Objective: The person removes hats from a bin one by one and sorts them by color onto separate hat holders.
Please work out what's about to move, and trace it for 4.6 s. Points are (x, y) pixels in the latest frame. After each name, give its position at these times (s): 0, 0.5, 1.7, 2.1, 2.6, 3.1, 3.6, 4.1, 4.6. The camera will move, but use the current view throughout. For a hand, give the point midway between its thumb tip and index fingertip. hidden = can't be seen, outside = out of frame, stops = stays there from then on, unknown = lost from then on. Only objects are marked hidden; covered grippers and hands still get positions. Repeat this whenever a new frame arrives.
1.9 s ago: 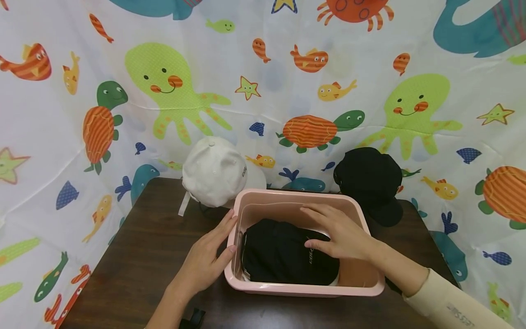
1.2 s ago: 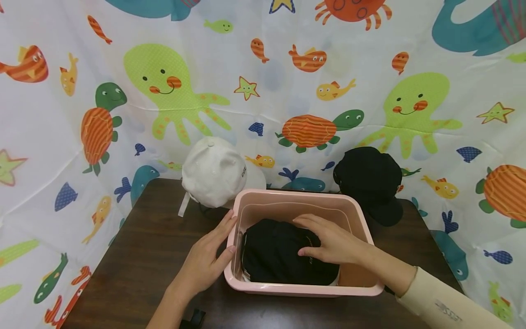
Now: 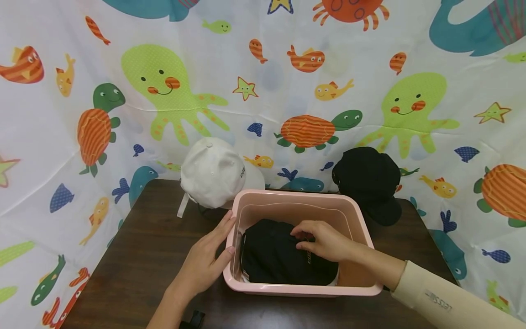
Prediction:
black baseball cap: (284, 253) (284, 253) (290, 245) (293, 241) (298, 235) (305, 224) (327, 204) (349, 192) (368, 177)
right hand: (290, 243) (292, 241) (303, 227) (308, 221) (315, 214) (327, 204) (354, 188) (382, 175) (406, 160)

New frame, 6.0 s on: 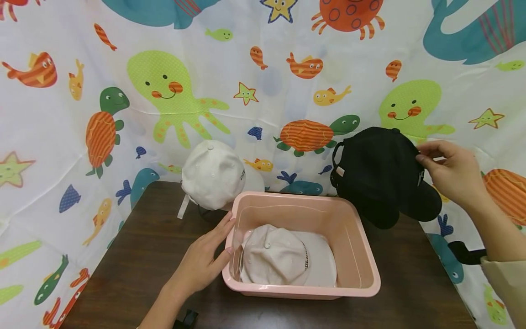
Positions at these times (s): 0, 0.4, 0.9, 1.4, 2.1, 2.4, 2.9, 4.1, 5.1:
black baseball cap: (385, 171) (382, 174) (378, 176) (374, 179) (369, 182) stops
right hand: (417, 153) (413, 157) (408, 161) (404, 165) (398, 172) (397, 174) (396, 177) (402, 172) (367, 188)

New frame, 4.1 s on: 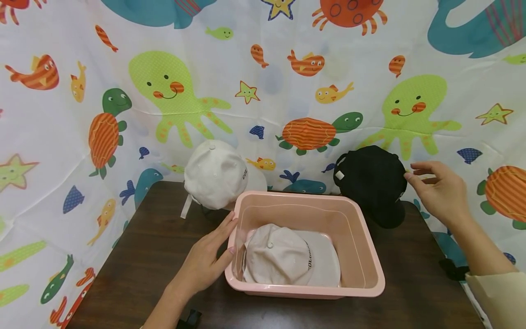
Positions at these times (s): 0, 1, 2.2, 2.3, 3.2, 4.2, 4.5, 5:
right hand: (406, 170) (371, 187) (308, 226) (304, 229) (284, 250) (289, 250) (289, 248) (294, 245)

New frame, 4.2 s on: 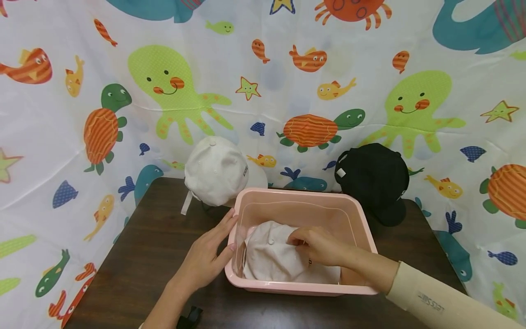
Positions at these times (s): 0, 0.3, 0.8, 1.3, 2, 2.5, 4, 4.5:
white baseball cap: (287, 253) (286, 253) (287, 252) (290, 248) (295, 242) (298, 234) (281, 174) (267, 157)
right hand: (289, 248) (290, 246) (295, 243) (300, 234) (308, 222) (315, 210) (302, 150) (288, 132)

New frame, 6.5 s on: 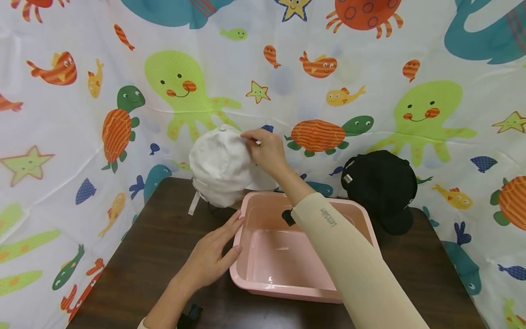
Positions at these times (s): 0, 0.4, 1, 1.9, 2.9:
left hand: (238, 234) (237, 234) (237, 233) (237, 232) (221, 221)
right hand: (240, 137) (238, 138) (237, 148) (246, 155) (299, 168)

